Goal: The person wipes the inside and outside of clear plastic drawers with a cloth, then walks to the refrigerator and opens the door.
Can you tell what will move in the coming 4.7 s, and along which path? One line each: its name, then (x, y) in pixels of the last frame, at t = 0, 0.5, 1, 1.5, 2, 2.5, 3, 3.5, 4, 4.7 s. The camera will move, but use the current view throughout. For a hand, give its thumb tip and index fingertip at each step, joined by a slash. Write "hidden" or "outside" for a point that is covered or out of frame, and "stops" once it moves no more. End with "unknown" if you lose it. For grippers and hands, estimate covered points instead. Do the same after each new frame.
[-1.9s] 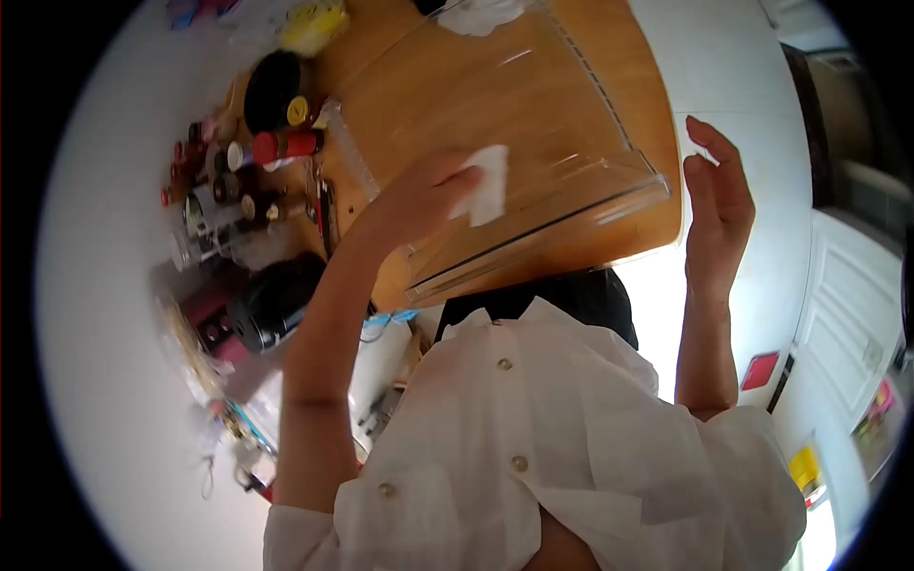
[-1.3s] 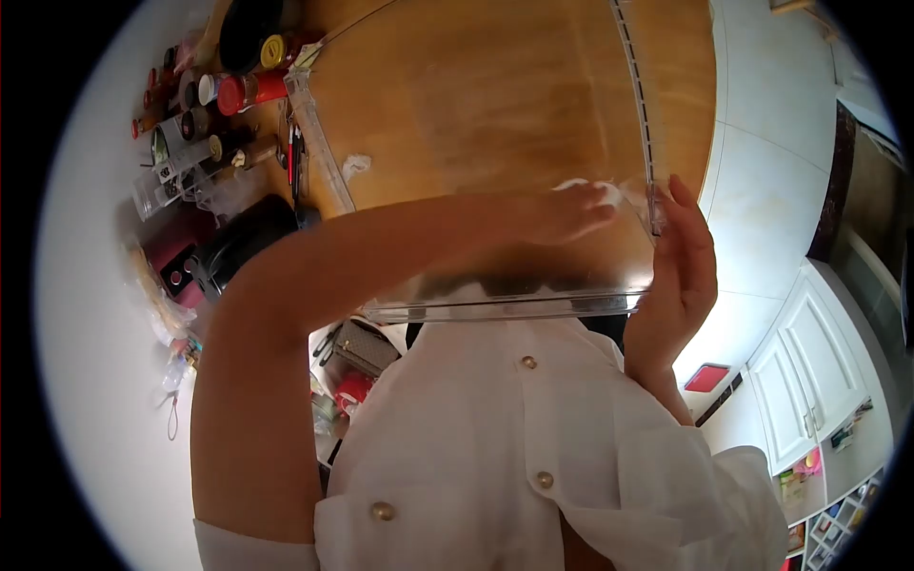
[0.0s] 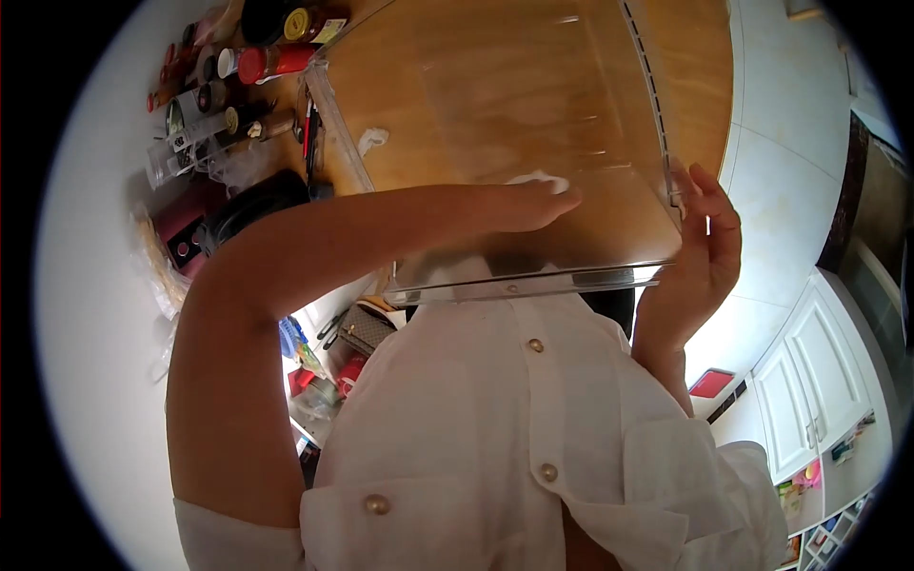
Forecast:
clear plastic drawer: (500, 121) (492, 119) (467, 105) (474, 110) (469, 122) stops
white wiping tissue: (543, 183) (596, 112) (611, 167) (592, 143) (588, 168) stops
left hand: (578, 198)/(566, 194) (585, 132)/(597, 129) (604, 157)/(610, 149) (586, 155)/(593, 149) (427, 228)/(425, 191) (400, 217)/(344, 187) (389, 226)/(340, 192) stops
right hand: (692, 217)/(686, 200) (684, 216)/(681, 190) (684, 239)/(687, 209) (678, 223)/(673, 198) (687, 243)/(682, 239) (678, 228)/(679, 227) (675, 224)/(671, 213) stops

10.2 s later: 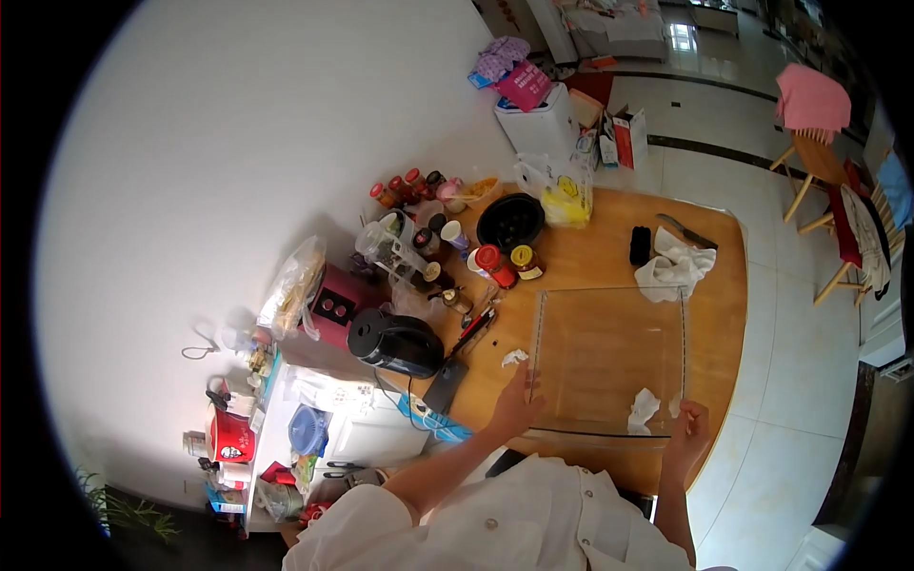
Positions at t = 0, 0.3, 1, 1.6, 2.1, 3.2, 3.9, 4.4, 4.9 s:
white wiping tissue: (643, 411) (643, 411) (643, 411) (643, 411) (643, 411) (643, 411) (643, 411) (628, 423) (647, 356)
left hand: (542, 398)/(529, 362) (543, 398)/(528, 361) (541, 397)/(529, 362) (541, 400)/(531, 362) (542, 398)/(529, 362) (532, 392)/(524, 368) (578, 376)/(597, 348) (625, 422)/(631, 422) (640, 355)/(645, 347)
right hand: (685, 414)/(684, 408) (685, 413)/(684, 406) (683, 417)/(683, 411) (684, 416)/(684, 412) (685, 413)/(684, 406) (684, 413)/(682, 408) (653, 434)/(651, 428) (650, 429)/(670, 411) (639, 425)/(661, 408)

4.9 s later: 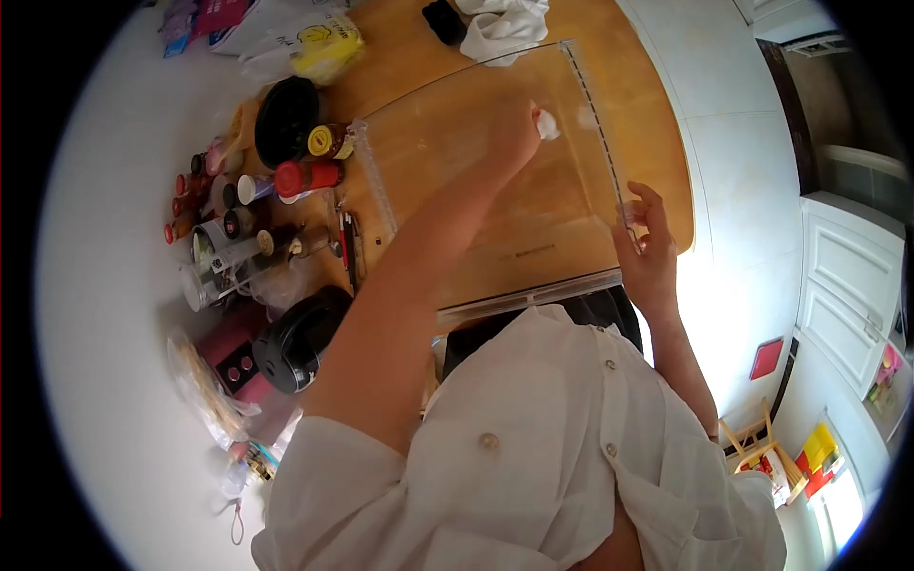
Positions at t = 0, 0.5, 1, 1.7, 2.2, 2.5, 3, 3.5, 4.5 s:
clear plastic drawer: (493, 178) (495, 178) (503, 174) (503, 195) (486, 199) (491, 202) (493, 200) (487, 202) (508, 208)
white wiping tissue: (546, 126) (508, 178) (567, 188) (503, 194) (434, 204) (421, 201) (502, 153) (427, 181) (446, 216)
left hand: (538, 131)/(536, 119) (515, 176)/(515, 170) (568, 174)/(572, 171) (457, 175)/(455, 171) (408, 252)/(371, 216) (421, 259)/(377, 222) (413, 254)/(386, 219) (406, 266)/(389, 226) (423, 265)/(403, 223)
right hand: (620, 229)/(632, 190) (624, 236)/(634, 197) (627, 235)/(637, 200) (641, 232)/(633, 212) (563, 253)/(547, 238) (467, 211)/(445, 205) (517, 185)/(511, 161) (473, 210)/(445, 188) (489, 236)/(465, 215)

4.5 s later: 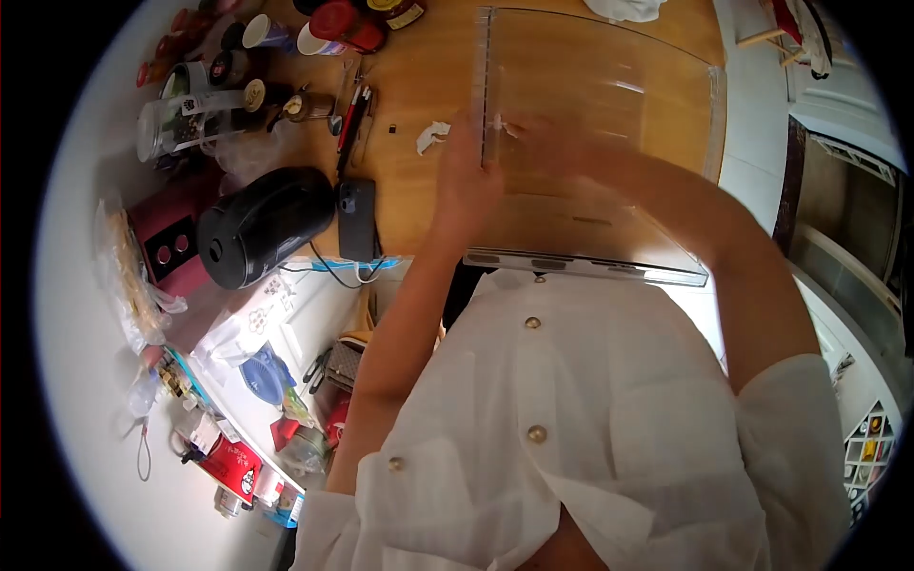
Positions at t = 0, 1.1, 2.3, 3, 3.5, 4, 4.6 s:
clear plastic drawer: (593, 143) (605, 152) stops
white wiping tissue: (500, 126) (493, 81) (521, 79) (525, 97) (521, 106) (497, 93) (493, 214)
left hand: (487, 161)/(486, 106) (482, 169)/(483, 109) (492, 168)/(489, 107) (504, 164)/(494, 113) (509, 159)/(482, 115) (464, 127)/(467, 108) (471, 127)/(472, 105)
right hand: (532, 165)/(511, 135) (494, 116)/(484, 78) (523, 79)/(516, 72) (531, 105)/(518, 102) (531, 107)/(518, 113) (519, 117)/(507, 122) (496, 187)/(490, 197)

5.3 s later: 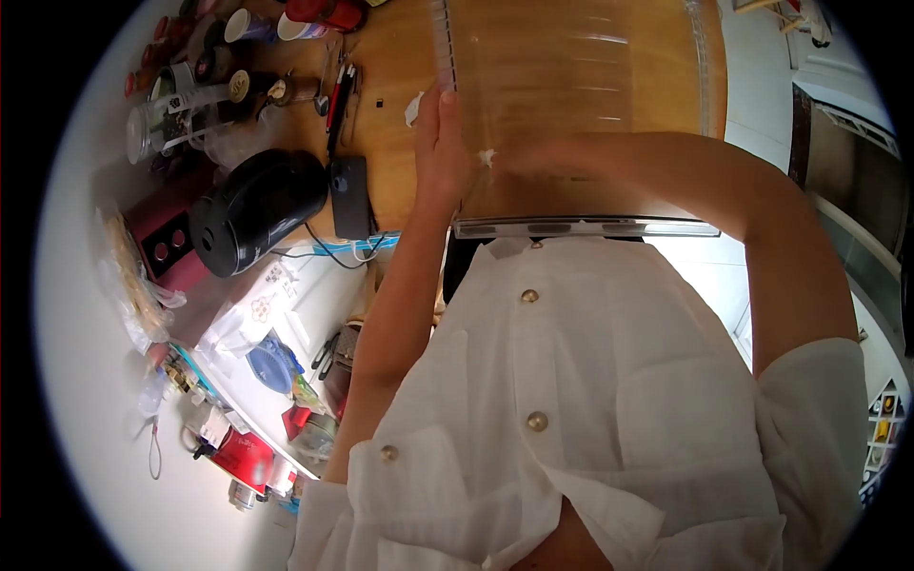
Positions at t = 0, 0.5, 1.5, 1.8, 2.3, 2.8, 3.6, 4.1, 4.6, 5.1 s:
clear plastic drawer: (574, 103) (575, 103) (576, 108) (576, 111) (577, 107) (558, 99) (515, 103) stops
white wiping tissue: (487, 157) (488, 159) (483, 169) (481, 173) (477, 182) (455, 138) (446, 43) (438, 113) (464, 72) (438, 21)
left hand: (452, 90)/(458, 71) (454, 92)/(465, 85) (454, 95)/(463, 90) (451, 94)/(463, 86) (449, 94)/(465, 88) (407, 114)/(431, 91) (438, 59)/(451, 47) (443, 131)/(448, 119) (468, 86)/(466, 71) (447, 53)/(448, 28)
right hand: (489, 161)/(492, 170) (490, 146)/(489, 154) (488, 158)/(484, 165) (481, 180)/(471, 191) (487, 191)/(486, 183) (457, 142)/(461, 128) (438, 155)/(451, 96) (445, 141)/(461, 93) stops

